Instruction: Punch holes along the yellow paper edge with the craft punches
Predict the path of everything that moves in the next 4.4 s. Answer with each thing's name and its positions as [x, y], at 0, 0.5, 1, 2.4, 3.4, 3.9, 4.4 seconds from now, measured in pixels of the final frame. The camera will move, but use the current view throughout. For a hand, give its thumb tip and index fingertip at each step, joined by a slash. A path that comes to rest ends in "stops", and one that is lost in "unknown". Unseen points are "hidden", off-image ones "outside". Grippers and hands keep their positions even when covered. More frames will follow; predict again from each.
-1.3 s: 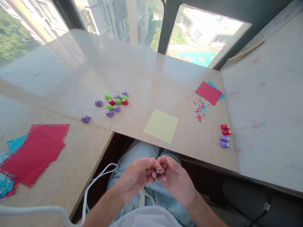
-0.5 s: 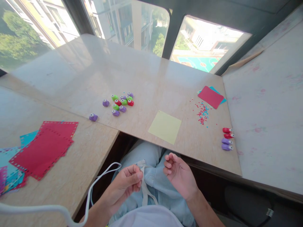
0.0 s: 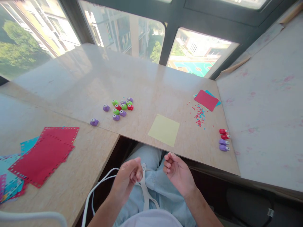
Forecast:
purple craft punch: [123, 113] [123, 113] [123, 113] [127, 114] [135, 116] [138, 116] [140, 119]
left hand: [142, 157]/[136, 173] [149, 144]/[146, 148] [135, 117]/[133, 119] [128, 117]/[126, 111] [139, 116]/[134, 110] [138, 118]/[137, 113] [141, 121]/[139, 116]
right hand: [171, 155]/[169, 156] [181, 145]/[180, 149] [188, 136]/[186, 140] [179, 138]/[177, 149] [181, 132]/[177, 134] [176, 133]/[172, 133] [175, 135]/[174, 132]

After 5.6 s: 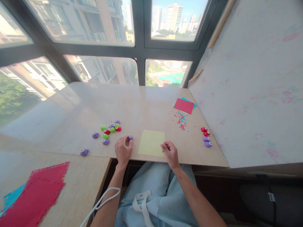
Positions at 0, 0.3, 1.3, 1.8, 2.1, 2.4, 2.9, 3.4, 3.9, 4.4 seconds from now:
yellow paper sheet: [152, 143] [152, 143] [152, 143] [152, 143] [152, 143] [151, 143] [154, 151] [156, 144] [155, 145] [157, 143]
left hand: [131, 140]/[130, 136] [131, 140]/[130, 137] [130, 139]/[129, 136] [131, 139]/[130, 135] [131, 139]/[131, 134] [131, 141]/[132, 134] [127, 144]/[128, 137] [139, 144]/[140, 143] [149, 141]/[147, 140] [143, 138]/[141, 135]
right hand: [162, 144]/[162, 147] [165, 143]/[161, 145] [162, 145]/[158, 148] [159, 146]/[155, 148] [158, 148]/[154, 146] [150, 160]/[150, 144] [156, 165]/[154, 154] [166, 154]/[161, 149] [174, 145]/[171, 136] [160, 136]/[160, 137]

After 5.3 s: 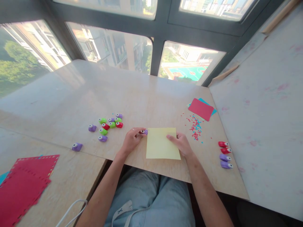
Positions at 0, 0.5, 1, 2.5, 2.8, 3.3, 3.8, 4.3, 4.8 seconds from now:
left hand: [143, 134]/[146, 130] [144, 134]/[147, 130] [146, 135]/[148, 131] [142, 136]/[143, 131] [142, 136]/[144, 131] [143, 134]/[144, 132] [141, 129]/[139, 135] [148, 130]/[142, 139] [149, 131]/[141, 138]

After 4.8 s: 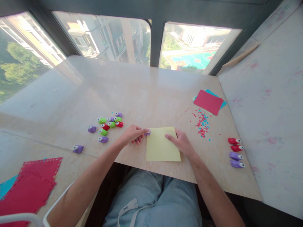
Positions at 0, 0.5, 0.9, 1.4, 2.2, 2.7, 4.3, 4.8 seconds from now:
purple craft punch: [148, 132] [148, 132] [147, 133] [147, 133] [141, 130] [129, 134] [231, 169] [238, 163]
left hand: [150, 130]/[143, 137] [150, 130]/[142, 138] [150, 130]/[142, 138] [149, 129]/[143, 135] [144, 131]/[140, 129] [128, 134]/[127, 136] [231, 172]/[228, 168] [241, 165]/[233, 159]

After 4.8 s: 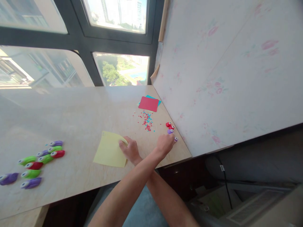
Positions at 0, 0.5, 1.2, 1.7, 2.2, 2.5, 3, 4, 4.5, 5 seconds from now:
yellow paper sheet: [111, 149] [111, 150] [111, 151] [113, 154] [114, 154] [114, 154] [117, 156] stops
purple craft punch: [32, 183] [32, 183] [32, 183] [32, 183] [23, 188] [38, 186] [76, 164] [94, 153] [95, 153] [97, 153]
left hand: [175, 140]/[172, 139] [171, 137]/[169, 137] [73, 158]/[75, 164] [33, 186]/[18, 187] [32, 184]/[25, 184] [42, 187]/[39, 179] [75, 168]/[78, 160] [92, 157]/[95, 150] [93, 157]/[95, 150] [96, 157]/[97, 151]

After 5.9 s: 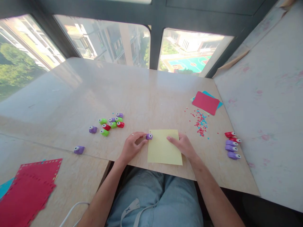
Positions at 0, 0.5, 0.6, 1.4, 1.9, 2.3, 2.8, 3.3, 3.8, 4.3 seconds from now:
left hand: [146, 140]/[147, 135] [147, 139]/[148, 135] [146, 138]/[148, 134] [148, 139]/[148, 131] [148, 130]/[142, 139] [152, 133]/[142, 140] [153, 135]/[143, 139] stops

